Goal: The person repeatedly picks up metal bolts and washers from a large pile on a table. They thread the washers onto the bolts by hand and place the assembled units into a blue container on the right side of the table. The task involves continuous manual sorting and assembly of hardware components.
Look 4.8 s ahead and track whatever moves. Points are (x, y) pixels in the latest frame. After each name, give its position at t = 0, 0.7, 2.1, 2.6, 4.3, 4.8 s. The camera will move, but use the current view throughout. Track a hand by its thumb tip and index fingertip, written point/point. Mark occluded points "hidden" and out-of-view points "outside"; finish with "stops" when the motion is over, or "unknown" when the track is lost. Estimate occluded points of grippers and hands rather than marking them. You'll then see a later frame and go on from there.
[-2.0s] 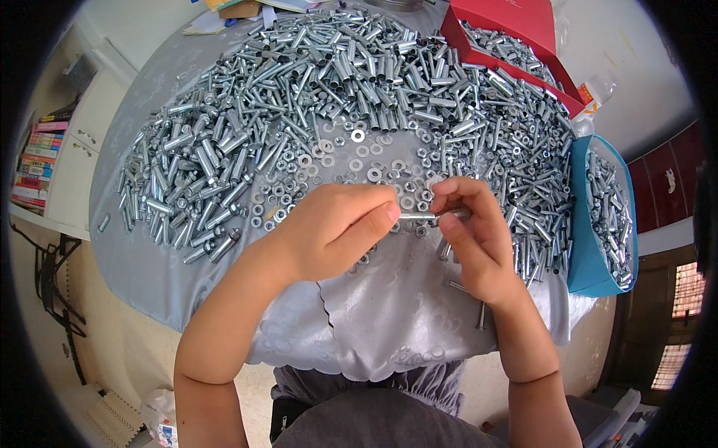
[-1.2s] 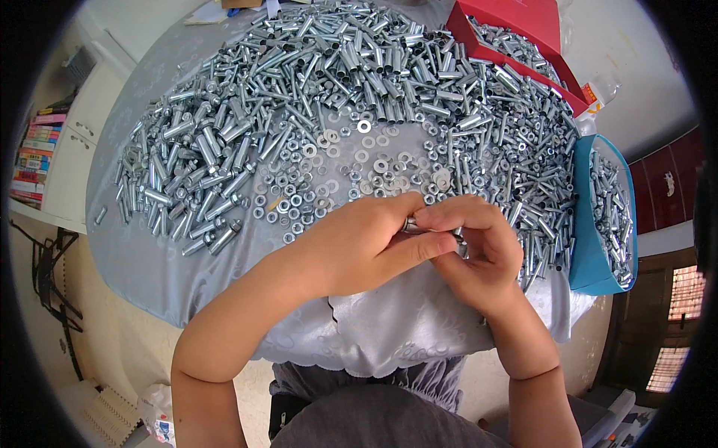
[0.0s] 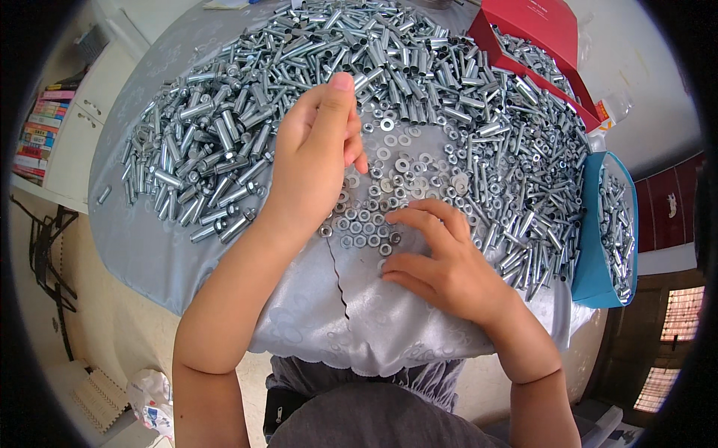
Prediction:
steel bolt with sleeve: (361, 82) (439, 189) (440, 175) (377, 95) (434, 177) (392, 111)
small steel washer: hidden hidden (464, 213) hidden (446, 178) (407, 110)
left hand: (345, 75)/(354, 121) (438, 178)/(414, 207) (436, 150)/(399, 198) (366, 75)/(352, 134) (434, 156)/(402, 198) (383, 84)/(356, 147)
right hand: (401, 281)/(395, 267) (447, 248)/(460, 233) (457, 223)/(465, 195) (378, 217)/(376, 200) (452, 193)/(454, 174) (426, 220)/(425, 192)

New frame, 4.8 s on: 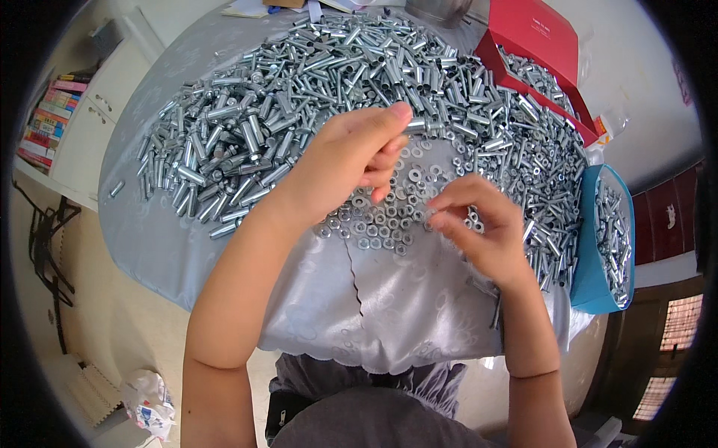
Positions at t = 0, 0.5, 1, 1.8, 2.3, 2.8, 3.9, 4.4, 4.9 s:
steel bolt with sleeve: (414, 124) (410, 124) (410, 126) (411, 128) (429, 147) (462, 220) (454, 229) stops
small steel washer: (426, 124) (421, 125) (420, 126) (420, 128) (438, 147) (470, 223) hidden hidden hidden
steel hex nut: hidden hidden hidden hidden (463, 227) (479, 216) (478, 235) stops
left hand: (407, 101)/(380, 155) (405, 103)/(379, 153) (408, 106)/(380, 151) (408, 108)/(381, 154) (426, 134)/(399, 171) (458, 206)/(437, 234) (460, 238)/(431, 234) (465, 248)/(438, 244) (463, 248)/(438, 243)
right hand: (438, 224)/(437, 198) (386, 223)/(376, 199) (389, 226)/(390, 212) (401, 225)/(388, 208) (466, 234)/(470, 212) (477, 226)/(480, 206) (480, 236)/(469, 241) (467, 261)/(471, 252) (467, 254)/(474, 244)

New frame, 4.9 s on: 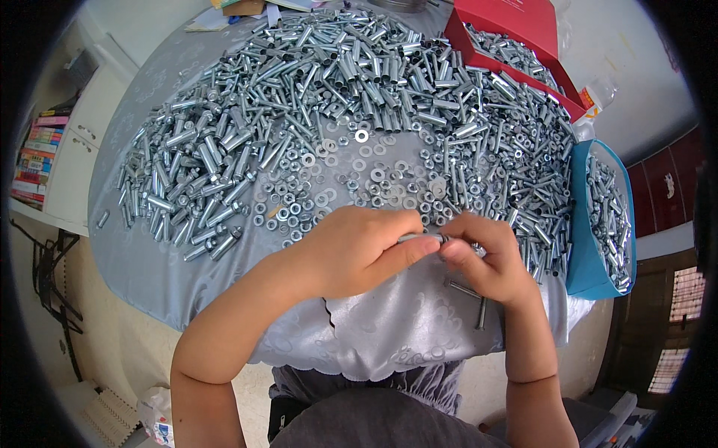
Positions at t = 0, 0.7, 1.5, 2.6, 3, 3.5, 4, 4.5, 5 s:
steel bolt with sleeve: (418, 237) (422, 248) (420, 248) (433, 239) hidden hidden hidden hidden hidden
steel hex nut: (444, 240) (450, 253) (448, 255) (456, 239) hidden hidden hidden hidden hidden
left hand: (430, 251)/(404, 248) (428, 260)/(407, 255) (428, 261)/(403, 259) (427, 243)/(410, 230) (158, 105)/(170, 108) (278, 100)/(286, 104) (347, 138)/(344, 134) stops
right hand: (437, 257)/(447, 243) (434, 273)/(436, 240) (439, 261)/(441, 253) (440, 252)/(442, 257) (454, 222)/(454, 232) (474, 203)/(473, 218) (521, 176)/(528, 175) (525, 180)/(535, 174) (493, 185)/(518, 175)

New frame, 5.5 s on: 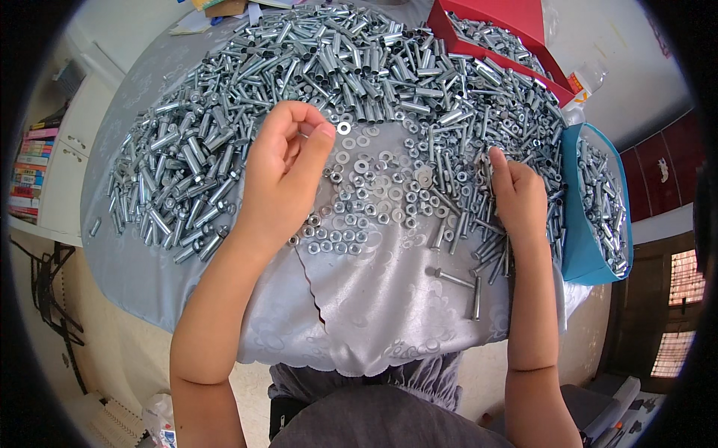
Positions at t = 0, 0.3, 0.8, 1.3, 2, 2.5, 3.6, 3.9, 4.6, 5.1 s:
handful of steel bolts: hidden (521, 205) (539, 205) (478, 214) (442, 211) (432, 214) hidden hidden hidden hidden
steel tube sleeve: hidden hidden hidden (508, 217) (475, 240) (470, 256) (540, 201) (501, 235) (475, 248) (488, 257)
steel bolt with flared head: hidden hidden hidden hidden (460, 237) (441, 251) (522, 189) (478, 224) (439, 224) (427, 210)
left hand: (327, 130)/(326, 126) (329, 131)/(328, 126) (343, 138)/(338, 133) (411, 210)/(428, 203) (435, 245)/(413, 186) (406, 214)/(408, 184) (413, 226)/(419, 195) (420, 227)/(430, 223) (417, 218)/(414, 211) (399, 188)/(388, 185)
right hand: (490, 157)/(499, 184) (553, 150)/(526, 195) (584, 160)/(546, 204) (491, 163)/(501, 194) (477, 164)/(435, 176) (451, 226)/(418, 173) (538, 178)/(491, 135) (491, 200)/(454, 139) (449, 215)/(426, 159) (500, 167)/(457, 156)

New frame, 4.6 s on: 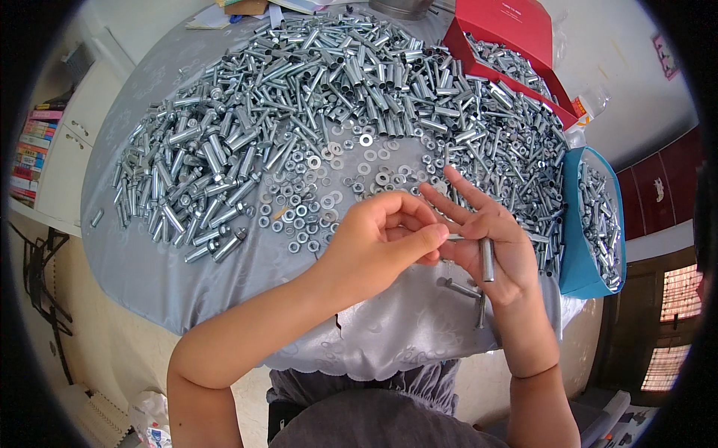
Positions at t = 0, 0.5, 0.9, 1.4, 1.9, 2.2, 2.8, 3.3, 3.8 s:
steel bolt with flared head: (457, 237) (450, 224) hidden hidden hidden hidden hidden hidden hidden
left hand: (440, 231)/(435, 224) (427, 203)/(415, 199) (447, 265)/(433, 241) (452, 289)/(449, 264) (456, 278)/(470, 262) (450, 273)/(463, 258) (448, 274)/(464, 266) (444, 277)/(460, 257) (439, 274)/(462, 255)
right hand: (467, 230)/(444, 176) (511, 187)/(475, 175) (564, 261)/(461, 181) (527, 348)/(445, 198) (491, 309)/(470, 179) (459, 270)/(480, 176) (462, 289)/(483, 183) (519, 342)/(479, 182) (564, 274)/(466, 178)

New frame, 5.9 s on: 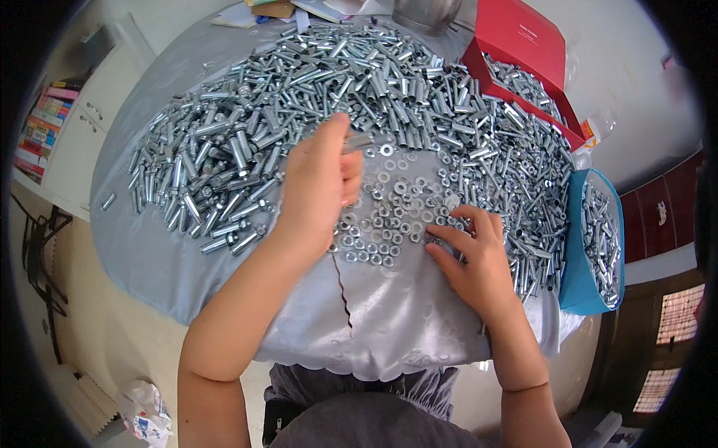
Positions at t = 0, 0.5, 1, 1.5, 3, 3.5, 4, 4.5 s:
steel tube sleeve: (358, 142) (408, 174) (432, 205) (430, 207) (421, 202) (425, 208) (428, 215) (419, 200)
flat steel washer: hidden (465, 224) (454, 217) (452, 217) (433, 205) (437, 212) (442, 221) (434, 204)
left hand: (339, 114)/(324, 171) (390, 145)/(373, 195) (415, 167)/(390, 223) (415, 168)/(390, 224) (409, 168)/(384, 218) (413, 173)/(383, 222) (422, 178)/(395, 231) (411, 165)/(388, 222)
right hand: (437, 249)/(440, 230) (465, 226)/(470, 220) (459, 215)/(461, 213) (456, 217)/(458, 209) (444, 220)/(444, 216) (452, 218)/(453, 216) (452, 226)/(459, 217) (431, 248)/(441, 230)

